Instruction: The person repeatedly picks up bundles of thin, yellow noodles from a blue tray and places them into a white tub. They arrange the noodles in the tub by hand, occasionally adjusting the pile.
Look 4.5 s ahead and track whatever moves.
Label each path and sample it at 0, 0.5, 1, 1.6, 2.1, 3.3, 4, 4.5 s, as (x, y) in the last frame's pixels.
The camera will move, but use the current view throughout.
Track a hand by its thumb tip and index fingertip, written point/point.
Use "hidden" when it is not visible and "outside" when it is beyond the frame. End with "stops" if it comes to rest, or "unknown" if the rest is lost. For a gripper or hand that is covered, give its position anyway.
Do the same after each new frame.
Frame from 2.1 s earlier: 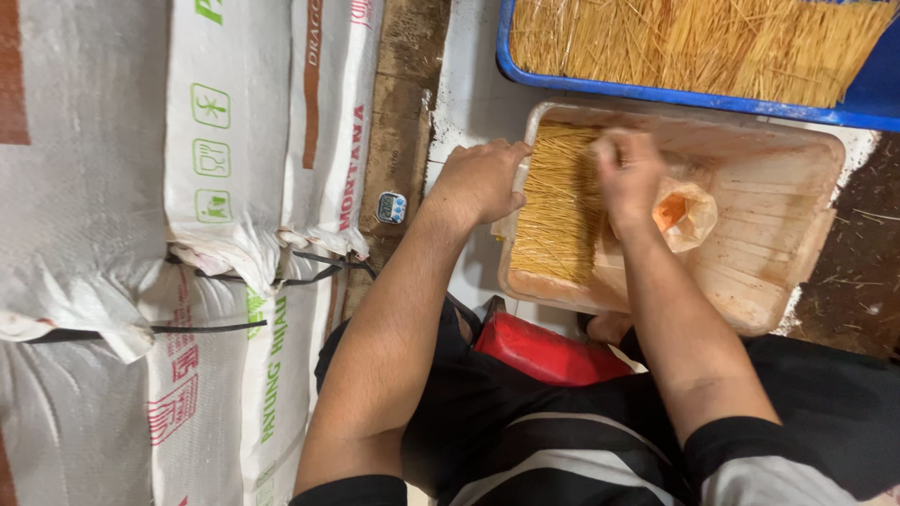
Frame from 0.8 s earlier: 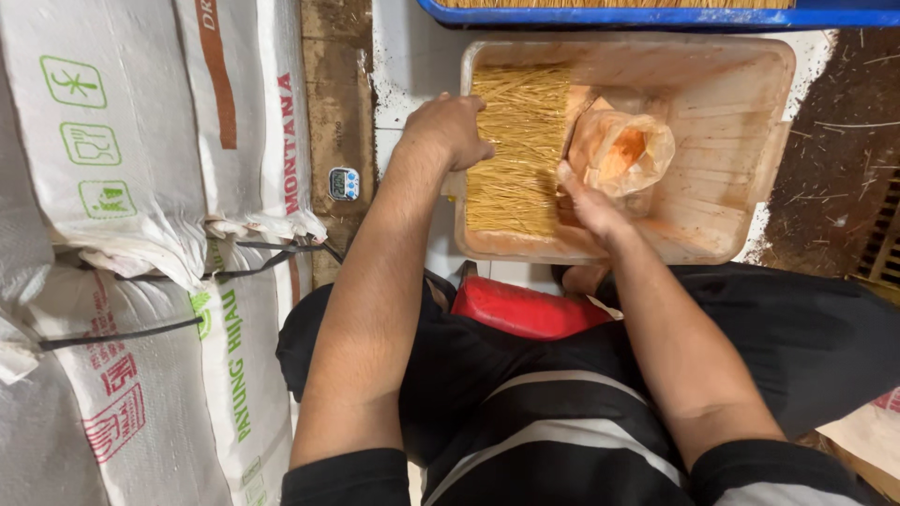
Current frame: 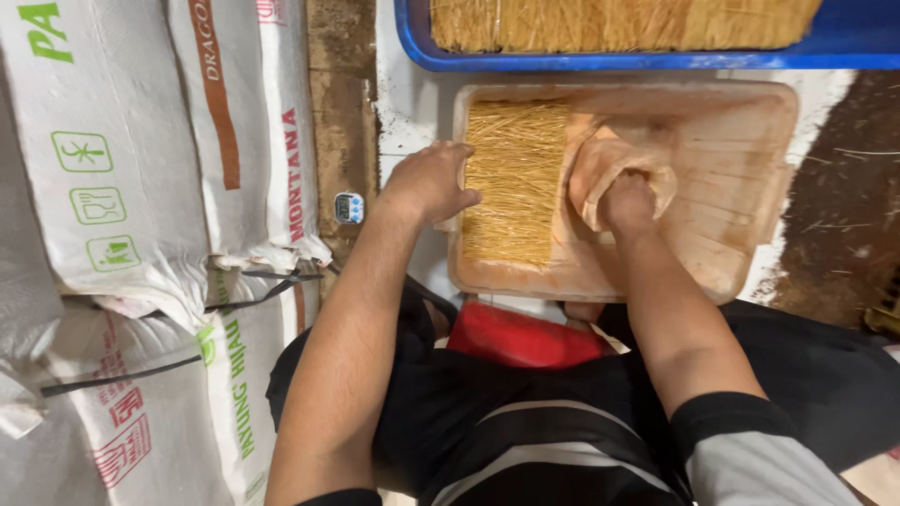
left hand: (479, 200)/(468, 147) (474, 198)/(470, 148) (471, 205)/(484, 159) (471, 205)/(490, 157) (465, 199)/(484, 161) (464, 199)/(484, 167) (470, 202)/(486, 166) (475, 204)/(482, 173)
right hand: (610, 184)/(621, 166) (613, 207)/(625, 190) (491, 221)/(491, 210) (514, 203)/(511, 208) (506, 206)/(502, 195) (527, 210)/(528, 209) (557, 206)/(558, 215) (557, 176)/(527, 161)

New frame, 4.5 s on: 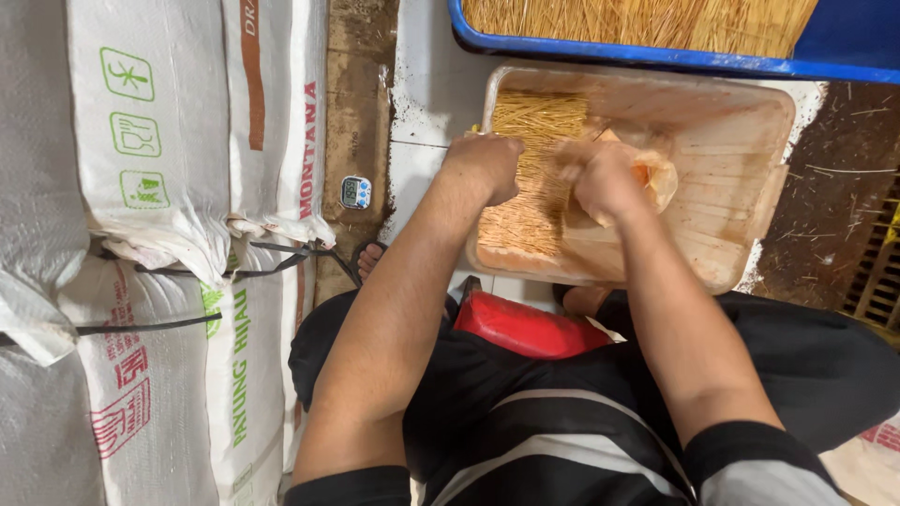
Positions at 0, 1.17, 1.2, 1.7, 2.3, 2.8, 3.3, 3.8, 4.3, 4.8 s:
left hand: (505, 184)/(512, 155) (515, 173)/(523, 129) (515, 174)/(523, 130) (516, 177)/(522, 134) (513, 175)/(518, 137) (509, 170)/(519, 137) (506, 167)/(519, 135) (502, 164)/(514, 135) (506, 166)/(516, 136) (505, 170)/(512, 142)
right hand: (582, 166)/(553, 149) (580, 217)/(575, 204) (573, 216)/(569, 202) (590, 198)/(598, 206) (587, 131)/(574, 140) (548, 134)/(546, 128) (537, 132)/(542, 122) (585, 121)/(583, 113) (605, 103)/(611, 93) (612, 88)/(599, 98)

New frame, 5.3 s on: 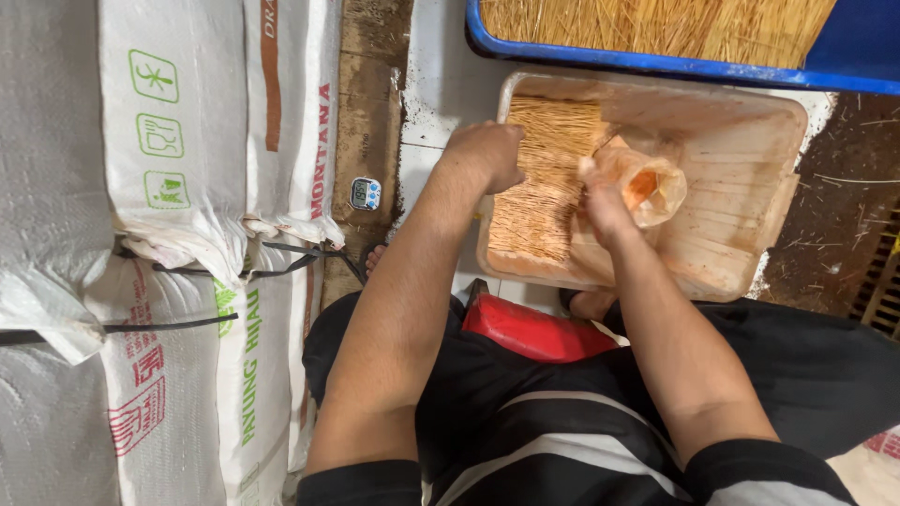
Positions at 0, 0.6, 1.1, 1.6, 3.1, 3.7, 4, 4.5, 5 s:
left hand: (520, 180)/(513, 153) (512, 178)/(514, 141) (518, 183)/(514, 138) stops
right hand: (591, 161)/(583, 161) (579, 196)/(569, 216) (568, 209)/(565, 228) (576, 203)/(566, 226) (614, 121)/(594, 133) (614, 102)/(606, 115) (607, 98)/(605, 101) (619, 105)/(607, 110) (592, 162)/(604, 167)

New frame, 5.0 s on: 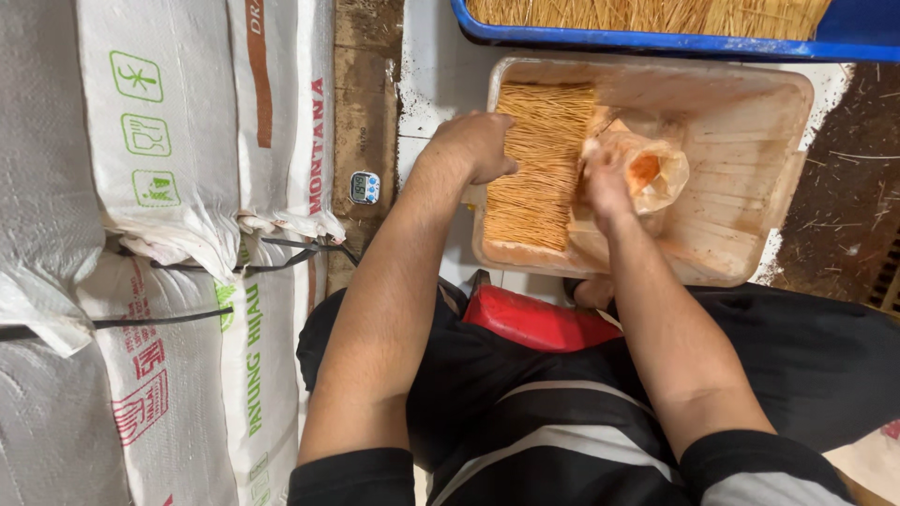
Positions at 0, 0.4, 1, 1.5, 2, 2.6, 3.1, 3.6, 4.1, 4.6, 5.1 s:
left hand: (516, 171)/(511, 121) (515, 172)/(507, 123) (514, 170)/(507, 121) (515, 168)/(508, 118) (516, 170)/(508, 125) (514, 170)/(506, 125) (510, 159)/(505, 107) (503, 159)/(499, 107) stops
right hand: (593, 148)/(606, 153) (587, 179)/(576, 184) (583, 193)/(576, 207) (545, 194)/(552, 155) (538, 180)/(542, 170) (537, 170)/(540, 154) (548, 145)/(551, 128) (542, 128)/(551, 104) (556, 185)/(565, 157) (565, 170)/(572, 159) (610, 138)/(584, 145)

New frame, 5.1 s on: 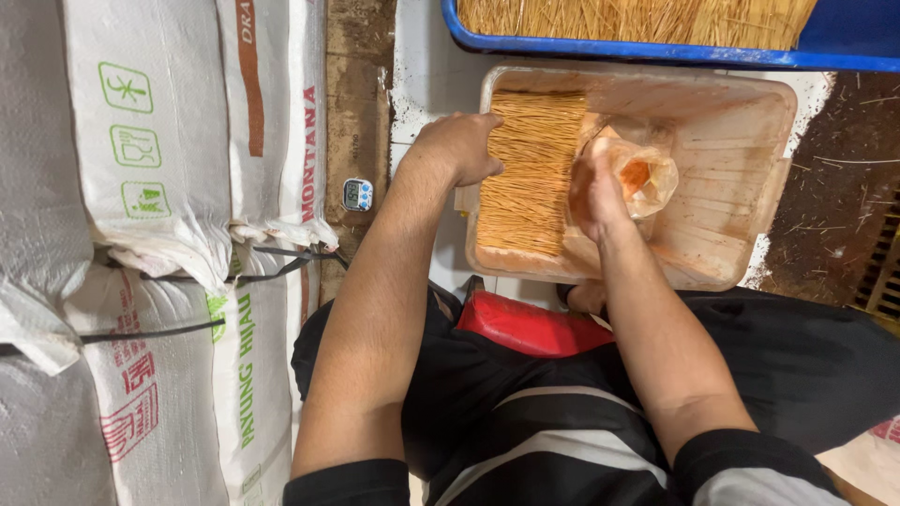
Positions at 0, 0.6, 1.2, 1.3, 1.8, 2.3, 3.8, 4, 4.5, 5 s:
right hand: (607, 144)/(580, 150) (604, 186)/(613, 174) (544, 215)/(531, 205) (519, 179)/(518, 173) (541, 214)/(532, 198) (605, 129)/(606, 113) (607, 176)/(610, 170) (619, 201)/(614, 195) (594, 160)/(589, 164) (614, 104)/(609, 84)

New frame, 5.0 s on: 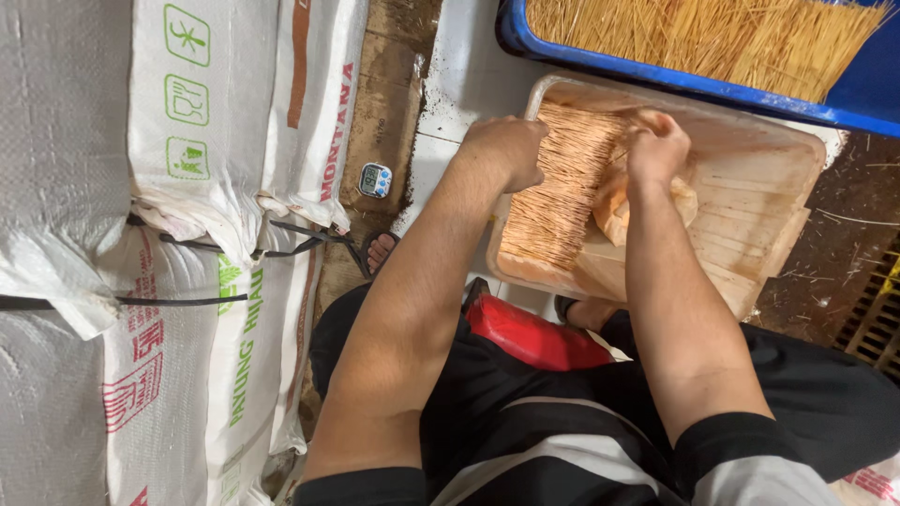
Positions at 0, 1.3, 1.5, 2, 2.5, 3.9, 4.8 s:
left hand: (533, 177)/(538, 138) (538, 178)/(541, 125) (539, 179)/(541, 133) (539, 175)/(538, 135) (540, 176)/(533, 137) (537, 175)/(537, 131) (529, 233)/(521, 237)
right hand: (638, 129)/(636, 108) (581, 230)/(585, 229) (590, 213)/(608, 193) (548, 171)/(572, 103) (547, 172)/(572, 108) (553, 190)/(564, 139) (549, 200)/(543, 168)

